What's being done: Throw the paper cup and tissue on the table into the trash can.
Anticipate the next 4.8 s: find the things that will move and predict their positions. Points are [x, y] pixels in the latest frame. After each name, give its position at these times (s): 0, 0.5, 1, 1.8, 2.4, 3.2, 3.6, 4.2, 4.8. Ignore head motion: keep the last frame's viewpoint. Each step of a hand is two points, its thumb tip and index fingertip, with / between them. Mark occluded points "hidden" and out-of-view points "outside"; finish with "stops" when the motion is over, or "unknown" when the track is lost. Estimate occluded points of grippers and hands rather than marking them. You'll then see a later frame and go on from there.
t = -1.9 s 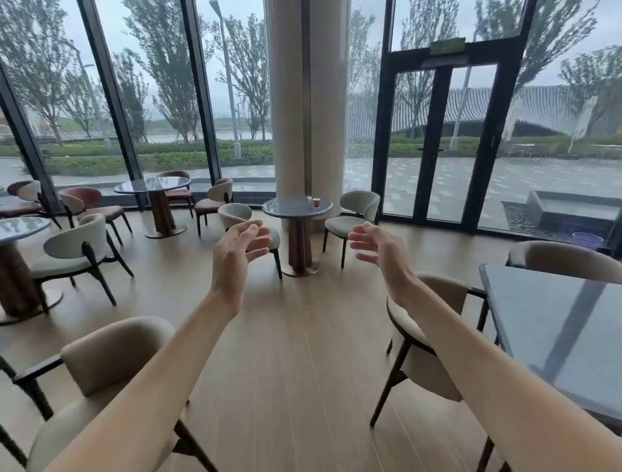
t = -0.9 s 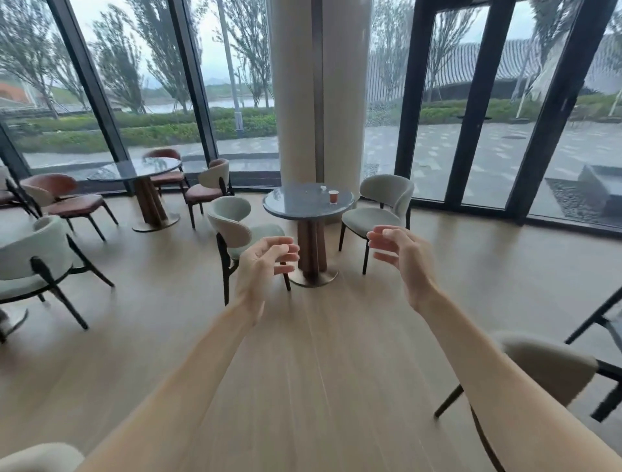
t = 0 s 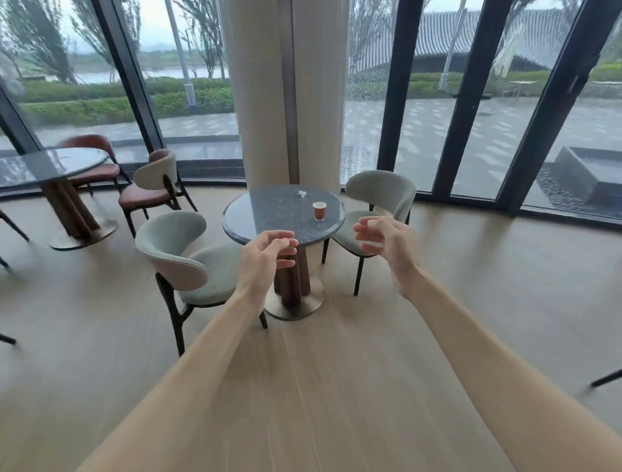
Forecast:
red paper cup: [319, 210] [319, 210] [319, 210] [319, 210] [320, 208] [297, 195] [291, 192] [296, 187] [343, 167]
crumpled white tissue: [302, 194] [302, 194] [302, 194] [302, 194] [302, 194] [302, 194] [301, 192] [310, 183] hidden
left hand: [283, 243]/[294, 239] [293, 182]/[299, 183] [292, 175]/[296, 175] [307, 187]/[309, 185] [314, 202]/[312, 203] [290, 192]/[291, 190] [286, 190]/[287, 189] [291, 184]/[292, 183] [336, 161]/[340, 160]
right hand: [370, 227]/[358, 225] [348, 173]/[340, 174] [331, 168]/[325, 168] [328, 181]/[325, 182] [323, 205]/[324, 207] [312, 190]/[311, 191] [303, 193]/[298, 190] [310, 183]/[305, 182] [347, 165]/[347, 166]

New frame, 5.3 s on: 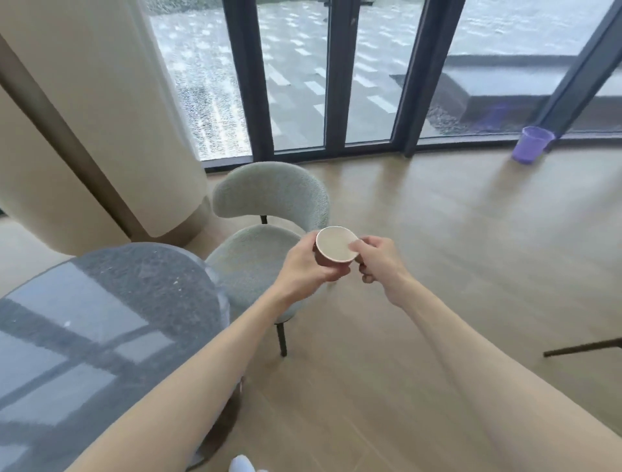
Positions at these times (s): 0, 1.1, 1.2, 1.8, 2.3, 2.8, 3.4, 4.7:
red paper cup: [335, 246] [510, 121] [515, 117] [578, 82] [599, 58] [595, 52] [588, 45] [548, 116]
crumpled white tissue: hidden [549, 142] [554, 137] [616, 87] outside [618, 55] [599, 46] [557, 120]
left hand: [346, 270]/[335, 238] [522, 123]/[514, 112] [526, 121]/[518, 110] [591, 81]/[582, 75] [610, 56]/[604, 51] [603, 51]/[598, 46] [591, 45]/[590, 40] [545, 113]/[546, 115]
right hand: [348, 245]/[344, 247] [544, 144]/[543, 137] [549, 139]/[547, 134] [607, 86]/[604, 85] outside [613, 55]/[611, 56] [596, 44]/[592, 46] [557, 118]/[554, 119]

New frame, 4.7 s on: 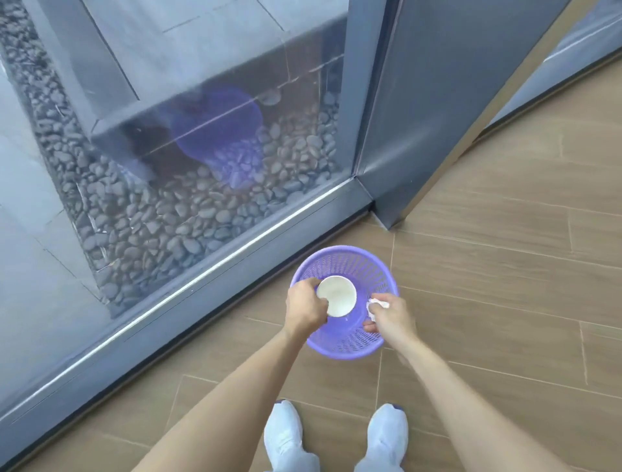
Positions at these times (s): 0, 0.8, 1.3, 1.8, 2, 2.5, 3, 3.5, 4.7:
crumpled white tissue: [376, 307] [345, 309] [348, 318] [348, 318] [348, 318] [348, 318] hidden hidden hidden
left hand: [316, 305]/[330, 291] [322, 307]/[317, 298] [340, 297]/[342, 290] [600, 196]/outside unknown
right hand: [372, 308]/[366, 299] [349, 298]/[354, 291] [371, 300]/[369, 291] outside unknown

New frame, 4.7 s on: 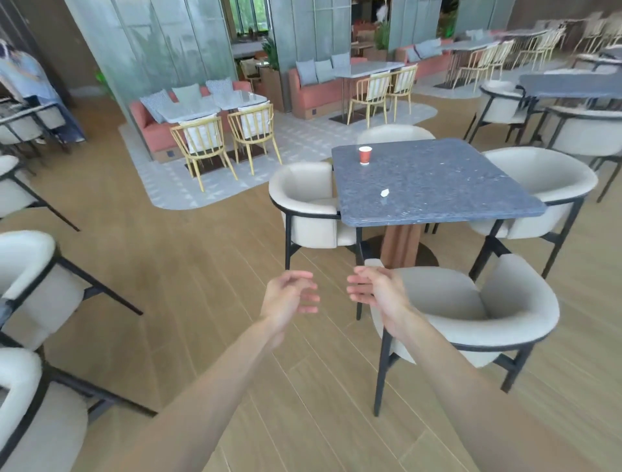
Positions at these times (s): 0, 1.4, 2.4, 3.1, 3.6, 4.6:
red paper cup: [364, 155] [364, 155] [365, 152] [382, 162] [396, 184] [314, 354]
crumpled white tissue: [385, 193] [385, 193] [384, 191] [381, 182] [393, 188] [286, 361]
left hand: [307, 281]/[312, 275] [326, 154]/[329, 154] [363, 149]/[355, 152] [375, 157]/[379, 156] [393, 172]/[400, 173] [298, 328]/[324, 358]
right hand: [358, 272]/[351, 271] [353, 156]/[351, 158] [382, 187]/[386, 191] [381, 178]/[382, 183] [396, 184]/[395, 186] [298, 346]/[293, 344]

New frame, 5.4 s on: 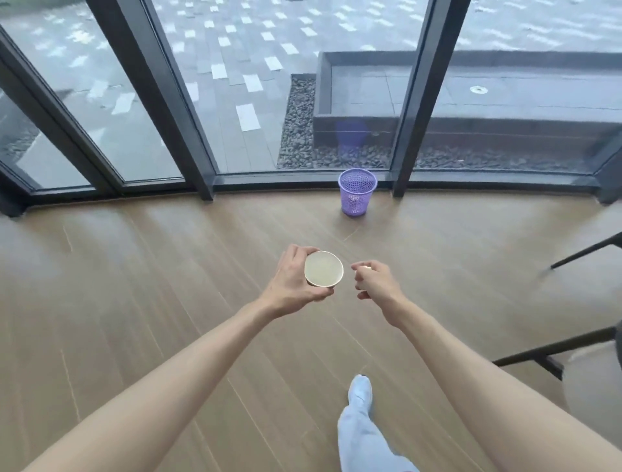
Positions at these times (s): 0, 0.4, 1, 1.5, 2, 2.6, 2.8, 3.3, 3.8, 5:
red paper cup: [324, 270] [372, 152] [383, 82] [388, 70] [368, 109] [357, 167] [357, 172] [360, 160] [360, 160] hidden
crumpled white tissue: [365, 269] [394, 186] [393, 124] [395, 107] [381, 142] [363, 188] [361, 193] [362, 179] hidden hidden
left hand: [330, 289]/[319, 252] [366, 193]/[355, 170] [384, 123]/[381, 109] [378, 105]/[380, 100] [356, 138]/[357, 138] [351, 186]/[350, 185] [352, 190]/[350, 189] [354, 181]/[354, 182] [376, 116]/[377, 116] [521, 84]/[524, 91]
right hand: [360, 275]/[351, 269] [390, 184]/[389, 183] [386, 118]/[389, 123] [389, 108]/[390, 107] [381, 142]/[378, 142] [363, 188]/[364, 189] [360, 192]/[365, 194] [365, 181]/[366, 183] [387, 119]/[385, 118] [545, 98]/[541, 103]

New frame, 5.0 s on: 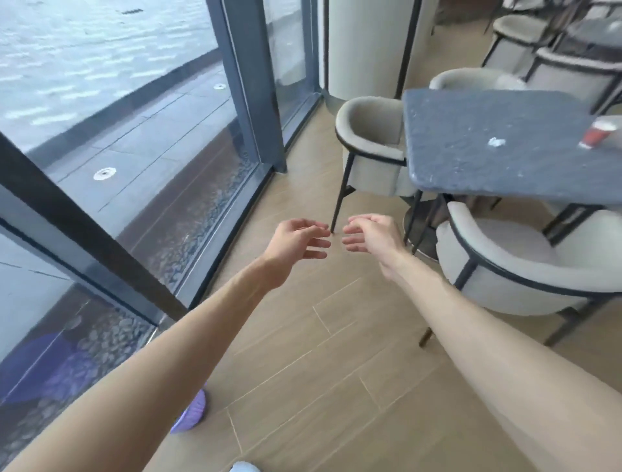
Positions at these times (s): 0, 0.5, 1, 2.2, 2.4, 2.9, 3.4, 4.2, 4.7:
red paper cup: [597, 134] [597, 134] [597, 134] [597, 134] [597, 134] [597, 134] [597, 134] [595, 135] [570, 141]
crumpled white tissue: [497, 142] [497, 142] [497, 142] [497, 142] [497, 142] [497, 142] [497, 142] [501, 144] [481, 158]
left hand: [320, 233]/[325, 233] [486, 207]/[488, 210] [506, 158]/[512, 159] outside outside outside outside [546, 124]/[535, 125] [526, 141]/[517, 142]
right hand: [354, 223]/[347, 226] [531, 211]/[523, 214] [566, 171]/[558, 173] outside outside outside outside [604, 134]/[587, 124] [581, 138]/[567, 130]

